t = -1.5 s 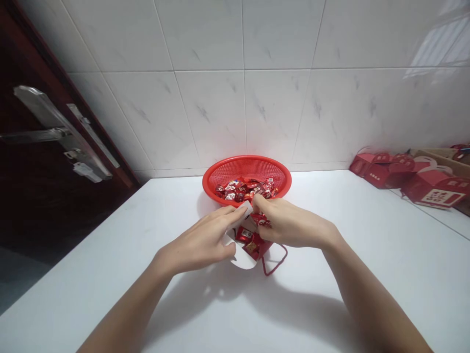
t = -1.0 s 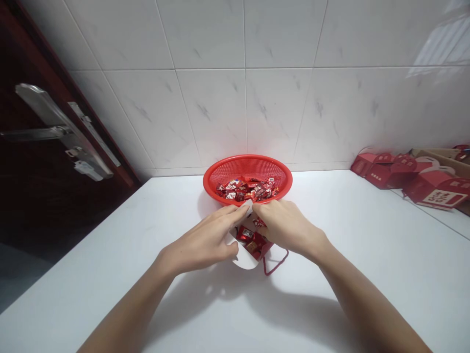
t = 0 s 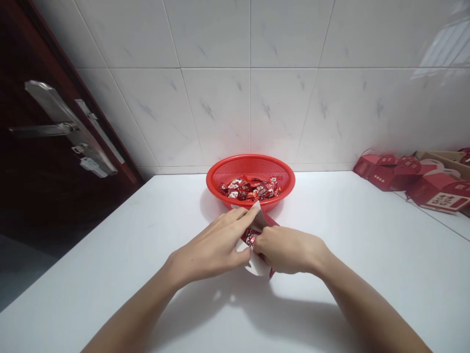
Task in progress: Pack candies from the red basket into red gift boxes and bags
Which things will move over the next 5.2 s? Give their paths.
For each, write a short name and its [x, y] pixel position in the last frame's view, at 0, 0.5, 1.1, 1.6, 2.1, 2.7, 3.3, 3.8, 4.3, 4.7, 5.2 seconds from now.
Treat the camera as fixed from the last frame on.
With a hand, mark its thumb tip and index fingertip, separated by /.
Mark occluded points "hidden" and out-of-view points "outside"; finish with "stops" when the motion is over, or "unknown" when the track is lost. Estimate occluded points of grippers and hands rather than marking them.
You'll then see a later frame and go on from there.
red gift box with cord handles: [258, 245] [254, 240] [258, 241] [257, 239] [257, 239] [262, 240] [270, 245] [272, 244] [272, 242] [252, 247] [254, 243]
left hand: [248, 245]/[264, 206] [242, 242]/[257, 213] [255, 252]/[262, 210] unknown
right hand: [273, 256]/[273, 268] [264, 250]/[256, 249] [278, 226]/[259, 223] [270, 227]/[266, 208] [273, 230]/[272, 229] [267, 233]/[274, 221] [278, 227]/[278, 216] [278, 235]/[275, 239] [257, 211]/[258, 205] [249, 211]/[253, 204] [248, 207]/[246, 198]

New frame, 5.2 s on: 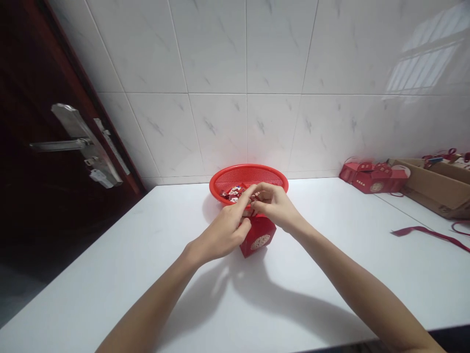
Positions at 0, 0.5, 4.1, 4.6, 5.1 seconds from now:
left hand: [250, 220]/[259, 187] [257, 228]/[257, 226] unknown
right hand: [251, 205]/[249, 197] [252, 215]/[249, 201] unknown

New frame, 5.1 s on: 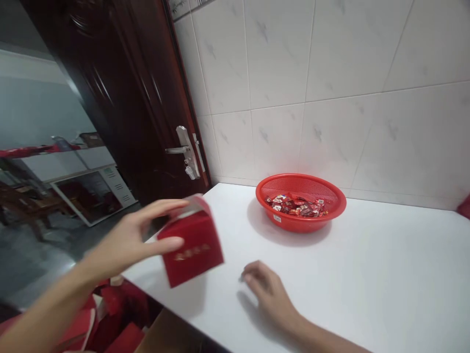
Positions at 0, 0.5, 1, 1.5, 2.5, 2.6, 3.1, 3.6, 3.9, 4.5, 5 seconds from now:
dark red gift box with white interior: [191, 243] [282, 251] [288, 257] [285, 255] [280, 252] [280, 245] [281, 252] stops
handful of red and white wrapped candies: hidden hidden hidden hidden hidden hidden hidden hidden hidden [287, 193] [294, 182]
left hand: [186, 230]/[182, 205] [277, 263]/[288, 233] [277, 230]/[269, 243] [264, 238]/[276, 224] [266, 245]/[273, 226] [267, 238]/[273, 227] [269, 194]/[270, 195] [274, 199]/[280, 199] [280, 201]/[282, 200] [287, 189]/[287, 186] [300, 188]/[298, 192]
right hand: [244, 274]/[242, 277] [297, 243]/[297, 227] [310, 243]/[290, 233] [301, 262]/[291, 251] [295, 284]/[293, 249] [296, 270]/[292, 246] [311, 193]/[306, 191] [303, 201]/[306, 199] [301, 202]/[305, 201] [287, 199]/[287, 200] [292, 188]/[293, 189]

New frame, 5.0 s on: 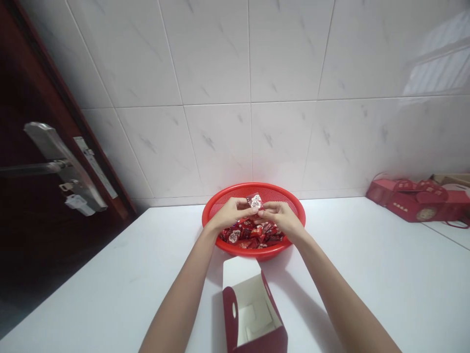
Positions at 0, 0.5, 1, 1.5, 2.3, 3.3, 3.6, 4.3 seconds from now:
handful of red and white wrapped candies: [255, 203] [255, 203] [262, 202] [262, 205] [270, 204] stops
left hand: [264, 211]/[261, 213] [261, 213]/[258, 213] [255, 205]/[253, 200] [247, 235]/[245, 228] [254, 205]/[251, 213] [247, 202]/[251, 193] [244, 204]/[251, 195] [253, 211]/[255, 204]
right hand: [254, 212]/[255, 211] [255, 213]/[252, 209] [258, 208]/[264, 207] [261, 211]/[267, 210] [263, 207]/[269, 202] [267, 210]/[272, 202] stops

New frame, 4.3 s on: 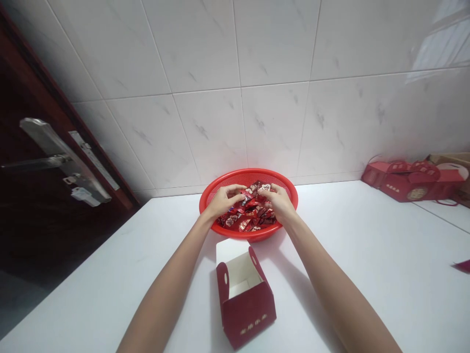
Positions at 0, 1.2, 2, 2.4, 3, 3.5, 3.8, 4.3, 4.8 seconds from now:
left hand: [245, 196]/[248, 190] [246, 228]/[251, 216] [244, 233]/[255, 220] [243, 231]/[245, 229] [257, 200]/[245, 205] [256, 201]/[243, 202] [255, 194]/[245, 197] [256, 194]/[252, 196] [252, 191]/[247, 187]
right hand: [258, 191]/[261, 188] [263, 192]/[268, 194] [266, 189]/[270, 188] [268, 188]/[272, 188] [269, 187]/[272, 186] [263, 187]/[267, 187] [260, 191]/[263, 190] [256, 197]/[259, 194] [258, 188]/[259, 188]

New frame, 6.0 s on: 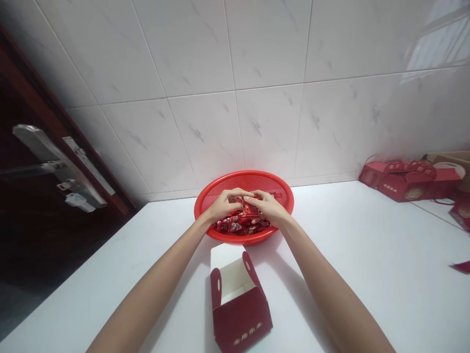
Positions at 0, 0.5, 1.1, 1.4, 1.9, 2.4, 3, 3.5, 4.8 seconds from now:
handful of red and white wrapped candies: [250, 202] [254, 194] [252, 196] [257, 194] [263, 189] stops
left hand: [243, 208]/[255, 199] [245, 194]/[243, 185] [247, 196]/[245, 190] [243, 192]/[244, 189] [241, 236]/[248, 213] [248, 237]/[250, 231] [255, 208]/[255, 198] [252, 198]/[248, 196] [238, 235]/[238, 229]
right hand: [241, 197]/[245, 196] [252, 190]/[252, 189] [246, 194]/[253, 193] [247, 200]/[253, 191] [258, 192]/[263, 189] [258, 190]/[264, 188] [260, 189]/[266, 187] [258, 188]/[265, 187] [255, 189]/[262, 187]

